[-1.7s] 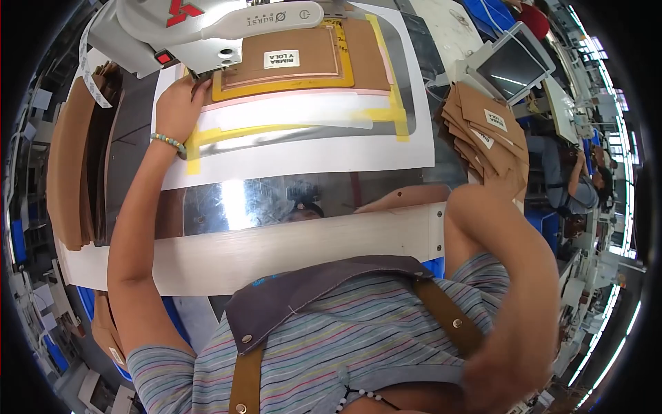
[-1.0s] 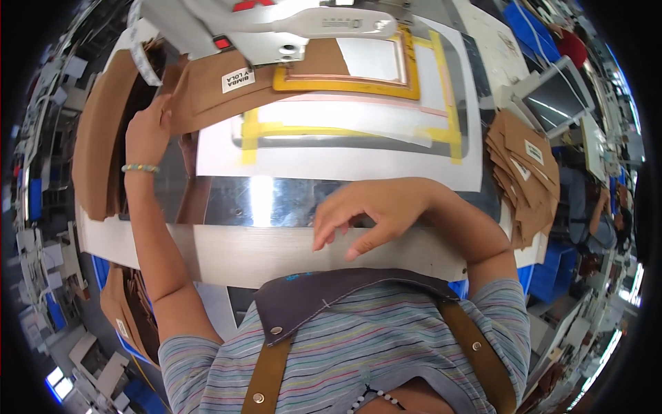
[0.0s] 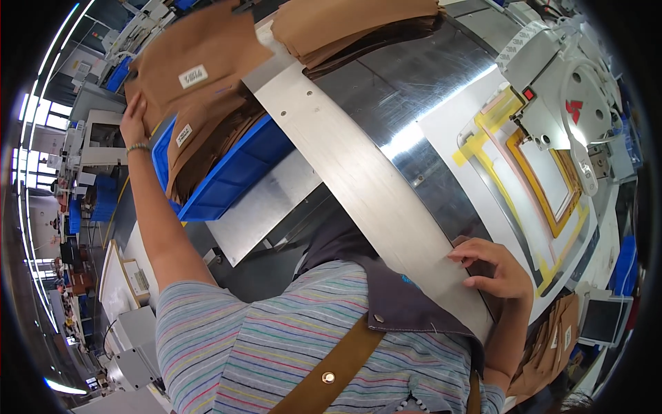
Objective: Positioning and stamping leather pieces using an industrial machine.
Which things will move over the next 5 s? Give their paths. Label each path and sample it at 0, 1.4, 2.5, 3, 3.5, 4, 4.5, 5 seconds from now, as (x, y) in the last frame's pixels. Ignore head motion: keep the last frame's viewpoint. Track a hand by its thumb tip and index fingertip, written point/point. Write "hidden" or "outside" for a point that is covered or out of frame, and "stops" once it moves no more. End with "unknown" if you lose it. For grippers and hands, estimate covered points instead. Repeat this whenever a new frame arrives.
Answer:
brown fabric panel with sewn labelled pocket: (194, 64) (262, 103) stops
small white tape strip: hidden (506, 183) (507, 175) (514, 161) (519, 149) (552, 212) stops
left hand: (145, 101)/(141, 93) (483, 166)/(495, 154) (501, 168)/(501, 164) (484, 153)/(498, 135) (489, 174)/(505, 142) (487, 165)/(500, 137) (488, 161)/(502, 138) (490, 159)/(501, 136)
right hand: (465, 288)/(454, 257) (515, 221)/(515, 205) (508, 186)/(513, 185) (562, 189)/(562, 189) (518, 157)/(522, 164) (553, 211)/(554, 213) (551, 220)/(551, 221) (553, 214)/(551, 216)

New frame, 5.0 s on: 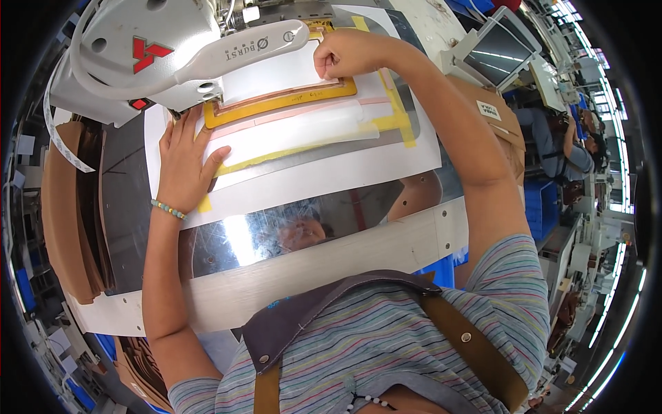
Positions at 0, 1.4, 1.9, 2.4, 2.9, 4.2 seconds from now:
brown fabric panel: (64, 215) (64, 215) (64, 215) (64, 215) (55, 210) (44, 220)
left hand: (223, 147)/(209, 114) (228, 149)/(215, 114) (100, 160)/(85, 133) (62, 193)/(50, 186) (51, 201)/(48, 201) (39, 174)/(36, 173)
right hand: (330, 74)/(330, 77) (229, 89)/(230, 102) (482, 42)/(493, 39) (359, 66)/(356, 63) (319, 85)/(313, 85) (345, 74)/(339, 72)

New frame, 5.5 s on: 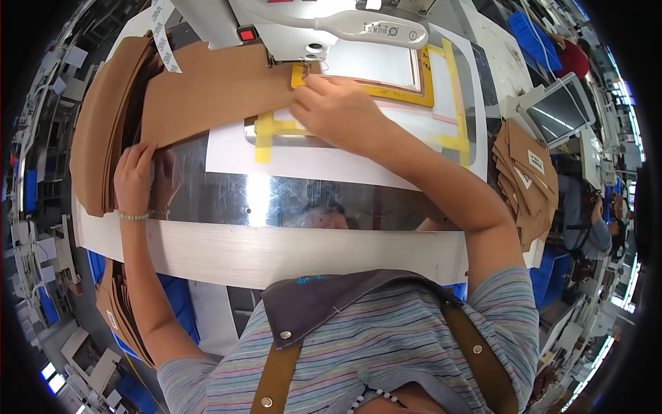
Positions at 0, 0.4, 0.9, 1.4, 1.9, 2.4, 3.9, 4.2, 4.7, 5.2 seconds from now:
brown fabric panel: (222, 95) (346, 65) (388, 69) (378, 66) (359, 68) (413, 72) stops
brown pocket piece with white label: (532, 158) (532, 158) (532, 158) (532, 158) (532, 158) (532, 158) (525, 153) (453, 78) (352, 57) (375, 64)
left hand: (146, 161)/(150, 146) (241, 93)/(253, 78) (263, 113)/(272, 83) (260, 115)/(261, 90) (266, 116)/(267, 89) (256, 110)/(263, 83) (235, 114)/(250, 89) (244, 100)/(258, 76) (287, 69)/(301, 57) (281, 59)/(289, 48)
right hand: (307, 114)/(304, 112) (438, 120)/(435, 118) (446, 136)/(453, 111) (447, 136)/(446, 115) (452, 137)/(450, 115) (450, 131)/(452, 106) (530, 154)/(537, 155) (458, 80)/(452, 65) (359, 53)/(353, 49) (336, 83)/(311, 76)

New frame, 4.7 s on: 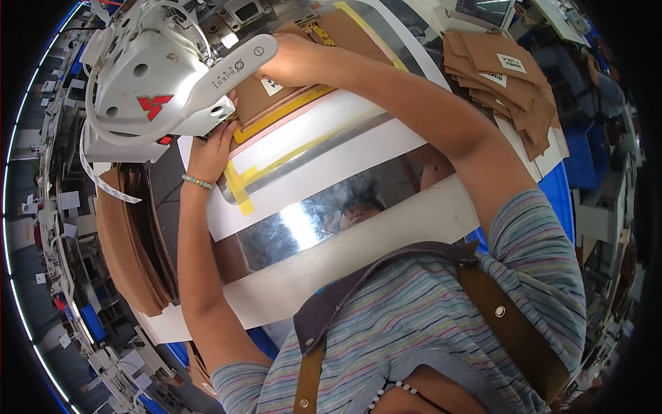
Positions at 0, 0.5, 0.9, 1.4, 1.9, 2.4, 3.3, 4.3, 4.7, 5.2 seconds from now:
brown pocket piece with white label: (267, 81) (291, 71) (291, 66) (286, 67) (282, 64) (281, 71) (211, 160) stops
left hand: (229, 124)/(233, 106) (222, 118)/(222, 104) (234, 103)/(237, 83) (220, 101)/(223, 88) (221, 114)/(217, 98) (214, 118)/(216, 104) (217, 150)/(216, 136) (280, 158)/(280, 132) (283, 152)/(288, 123) (287, 149)/(286, 123)
right hand: (273, 72)/(266, 72) (272, 110)/(248, 119) (267, 110)/(246, 122) (268, 109)/(247, 121) (262, 109)/(247, 118) (253, 93)/(238, 98) (267, 121)/(256, 125) (346, 89)/(331, 80) (343, 85)/(325, 80) (321, 96)/(312, 94)

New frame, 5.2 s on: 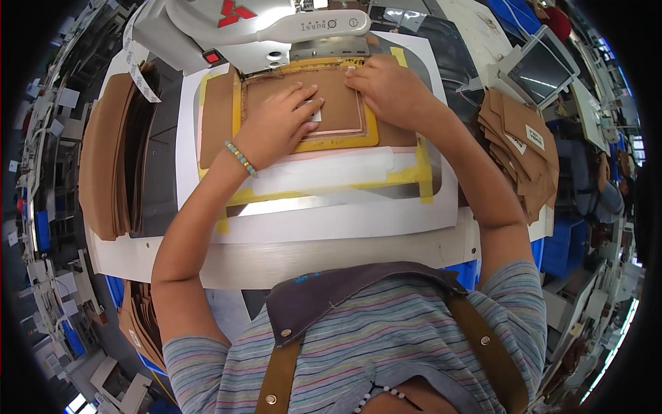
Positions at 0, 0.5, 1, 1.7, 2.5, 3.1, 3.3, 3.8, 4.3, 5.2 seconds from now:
left hand: (309, 125)/(320, 101) (301, 123)/(307, 97) (285, 116)/(289, 93) (255, 148)/(265, 123) (245, 146)/(263, 126) (263, 124)/(270, 100) (261, 113)/(269, 90) (247, 105)/(253, 88) (169, 108)/(162, 92) (233, 87)/(229, 77)
right hand: (363, 92)/(355, 87) (335, 97)/(323, 89) (331, 103)/(315, 93) (303, 138)/(285, 134) (286, 146)/(281, 140) (309, 140)/(299, 135) (305, 144)/(295, 141) (300, 147)/(293, 145) (356, 187)/(341, 136) (331, 151)/(324, 144)

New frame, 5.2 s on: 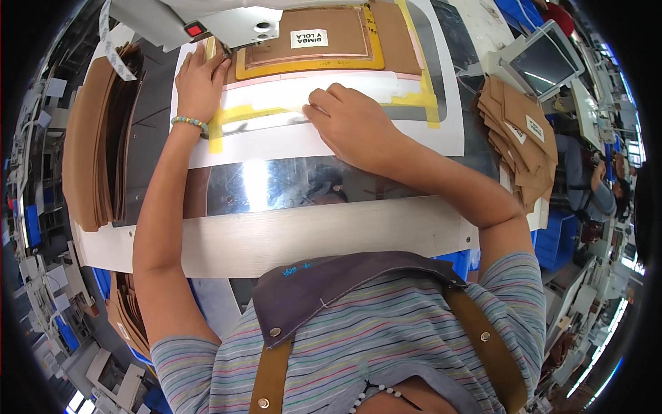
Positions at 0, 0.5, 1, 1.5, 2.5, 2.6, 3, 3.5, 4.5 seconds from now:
brown fabric panel: (313, 43) (335, 37) (100, 162) (124, 320) (118, 316) stops
brown pocket piece with white label: (309, 35) (330, 31) (91, 155) (123, 319) stops
small white tape strip: (300, 112) (332, 108) (338, 114) (363, 112) (333, 104) (371, 79) (306, 40) (291, 46) hidden
left hand: (224, 63)/(219, 53) (227, 63)/(233, 54) (59, 197)/(50, 175) (135, 375)/(121, 372) (304, 100)/(308, 89) (290, 92)/(293, 83) (268, 99)/(262, 75) (272, 99)/(262, 70) (269, 95)/(260, 67)
right hand: (326, 130)/(319, 121) (355, 126)/(353, 120) (357, 108)/(342, 103) (355, 103)/(334, 101) (346, 104)/(336, 98) (360, 72)/(354, 65) (316, 48)/(317, 44) (306, 47)/(309, 41) (385, 42)/(389, 49)

